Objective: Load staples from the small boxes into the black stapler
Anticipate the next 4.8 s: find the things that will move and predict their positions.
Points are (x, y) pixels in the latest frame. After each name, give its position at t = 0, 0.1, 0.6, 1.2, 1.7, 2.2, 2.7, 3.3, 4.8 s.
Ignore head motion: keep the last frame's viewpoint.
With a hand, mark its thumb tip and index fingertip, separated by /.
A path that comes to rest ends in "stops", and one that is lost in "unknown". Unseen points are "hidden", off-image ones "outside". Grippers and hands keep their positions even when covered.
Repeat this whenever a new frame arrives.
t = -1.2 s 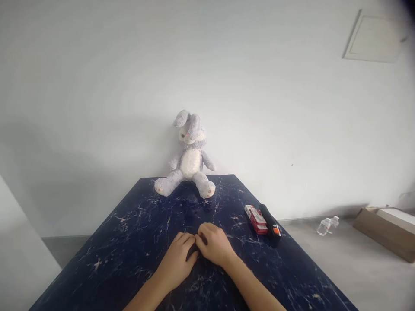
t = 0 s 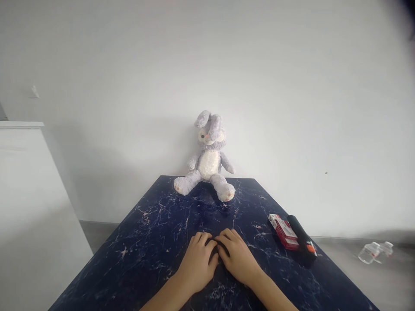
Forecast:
black stapler with orange tip: (302, 239) (302, 239) (302, 239) (302, 239) (302, 239) (294, 227) (268, 224) (235, 227) (168, 223)
red and white staple box: (287, 230) (287, 230) (287, 230) (287, 230) (287, 230) (287, 230) (261, 227) (233, 233) hidden
red and white staple box: (287, 238) (287, 238) (287, 238) (287, 238) (287, 238) (287, 238) (262, 236) (233, 242) hidden
red and white staple box: (288, 244) (288, 244) (288, 244) (288, 244) (288, 244) (288, 244) (262, 243) (235, 248) hidden
small white box with a picture: (274, 219) (274, 219) (274, 219) (274, 219) (274, 219) (274, 219) (253, 218) (241, 214) (180, 205)
left hand: (216, 253)/(221, 246) (216, 254)/(221, 246) (212, 252)/(218, 245) (210, 245)/(214, 241) (195, 258)/(179, 270) (197, 260)/(181, 270) (197, 264)/(181, 273) (198, 263)/(198, 259) (162, 240)/(170, 217)
right hand: (224, 245)/(215, 244) (224, 245)/(215, 244) (222, 244)/(214, 240) (222, 245)/(215, 241) (298, 218)/(312, 217) (291, 225)/(295, 233) (268, 222)/(270, 225) (243, 228)/(245, 226) (185, 206)/(180, 203)

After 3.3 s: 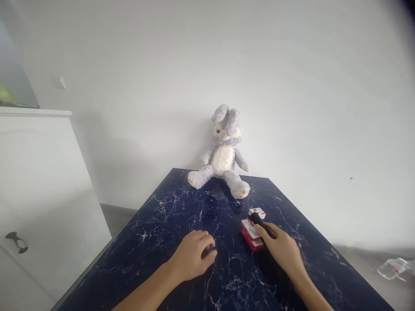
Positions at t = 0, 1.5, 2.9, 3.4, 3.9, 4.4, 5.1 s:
black stapler with orange tip: (261, 225) (186, 214) (185, 217) (189, 214) (188, 217) stops
red and white staple box: (251, 230) hidden (177, 212) (176, 214) (180, 211) (177, 211) (173, 213)
small white box with a picture: (257, 213) (195, 197) (183, 204) stops
left hand: (214, 254)/(214, 251) (178, 228)/(186, 208) (174, 218)/(177, 209) (177, 220)/(171, 205) (177, 219)/(180, 210) (174, 217)/(179, 212) (174, 217)/(176, 211)
right hand: (259, 226)/(260, 225) (199, 199)/(194, 196) (197, 220)/(199, 197) (202, 218)/(195, 203) (205, 216)/(197, 211) (205, 212)/(199, 205) (204, 214)/(196, 209)

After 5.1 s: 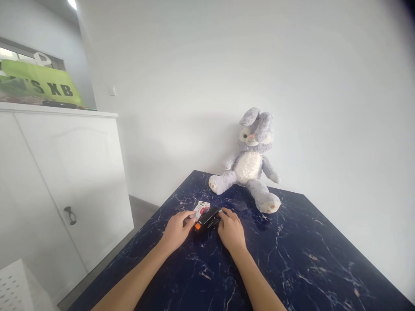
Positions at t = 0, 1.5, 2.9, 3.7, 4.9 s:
red and white staple box: (196, 214) (191, 206) (195, 206) (198, 209) (198, 212)
left hand: (195, 218)/(198, 213) (186, 208)/(188, 202) (189, 208)/(190, 207) (191, 211)/(195, 206) (195, 210)/(196, 207)
right hand: (226, 222)/(217, 214) (225, 221)/(218, 211) (225, 220)/(221, 207) (230, 210)/(231, 211) (210, 202)/(210, 205)

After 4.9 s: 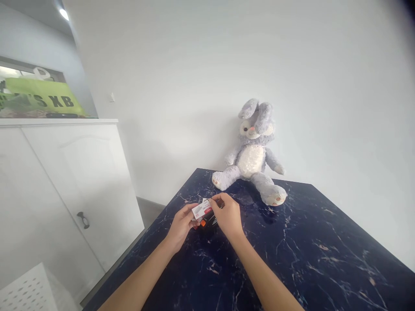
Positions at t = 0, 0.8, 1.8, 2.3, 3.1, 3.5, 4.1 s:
red and white staple box: (202, 209) (204, 207) (205, 208) (204, 209) (189, 213) hidden hidden
left hand: (198, 208)/(200, 204) (197, 208)/(199, 202) (199, 213)/(202, 205) (198, 213)/(201, 200) (191, 209)/(191, 209) (198, 228)/(203, 215) (207, 237)/(208, 225)
right hand: (213, 198)/(213, 201) (213, 198)/(211, 198) (213, 197)/(208, 198) (210, 200)/(207, 205) (229, 199)/(225, 199) (229, 205)/(226, 202) (229, 204)/(223, 203)

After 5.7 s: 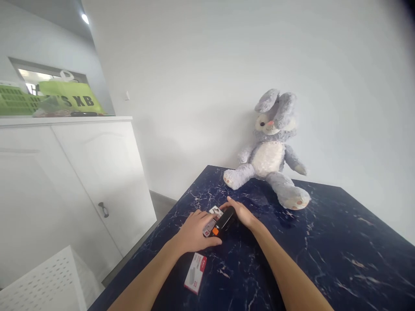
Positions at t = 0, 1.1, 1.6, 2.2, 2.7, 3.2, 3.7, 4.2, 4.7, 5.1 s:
black stapler with orange tip: (224, 222) (234, 228) (234, 228) (234, 228) (234, 228) (228, 226) (281, 288) (278, 278) (285, 266) (282, 265)
red and white staple box: (195, 273) (195, 273) (195, 273) (195, 273) (195, 273) (195, 273) (195, 273) (195, 273) (234, 278) (253, 278)
red and white staple box: (209, 227) (200, 228) (200, 228) (200, 228) (200, 228) (200, 228) (200, 228) (200, 228) (238, 243) (258, 238)
red and white staple box: (207, 226) (207, 226) (207, 226) (207, 226) (207, 226) (207, 226) (207, 226) (207, 226) (207, 226) (223, 232)
small white box with a picture: (216, 212) (216, 212) (216, 212) (216, 212) (216, 212) (239, 232) (270, 260) (274, 243) stops
left hand: (224, 245)/(221, 218) (296, 302)/(306, 281) (283, 291)/(288, 252) (288, 289)/(284, 254) (265, 248)/(271, 242) (224, 211)/(226, 208) (269, 257)/(276, 248) (229, 222)/(225, 224) (230, 265)/(245, 234) (252, 247)/(262, 247)
right hand: (229, 199)/(222, 210) (292, 274)/(269, 252) (284, 275)/(274, 249) (295, 274)/(297, 245) (294, 274)/(292, 248) (293, 273)/(292, 249) (297, 296)/(283, 250) (284, 284)/(290, 277) (298, 279)/(298, 274) (314, 282)/(307, 276)

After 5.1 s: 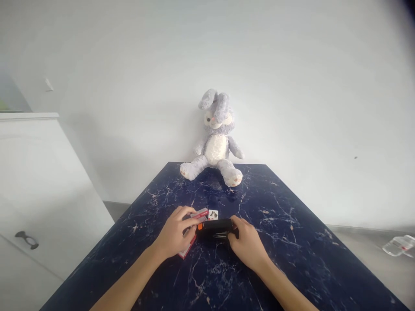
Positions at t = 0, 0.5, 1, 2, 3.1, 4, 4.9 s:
red and white staple box: (187, 246) (186, 247) (184, 244) (186, 243) (184, 245) (200, 239) (202, 237)
red and white staple box: (176, 221) (197, 221) stops
left hand: (194, 224)/(202, 222) (192, 228)/(205, 226) (188, 225)/(187, 233) (191, 253)/(184, 241) (188, 255)/(183, 241) (200, 226)/(192, 228) (196, 222)/(202, 219)
right hand: (236, 234)/(232, 232) (240, 234)/(229, 224) (250, 226)/(240, 221) (233, 226)/(233, 236) (236, 224)/(238, 234) (213, 254)/(212, 259) (216, 241)/(209, 238)

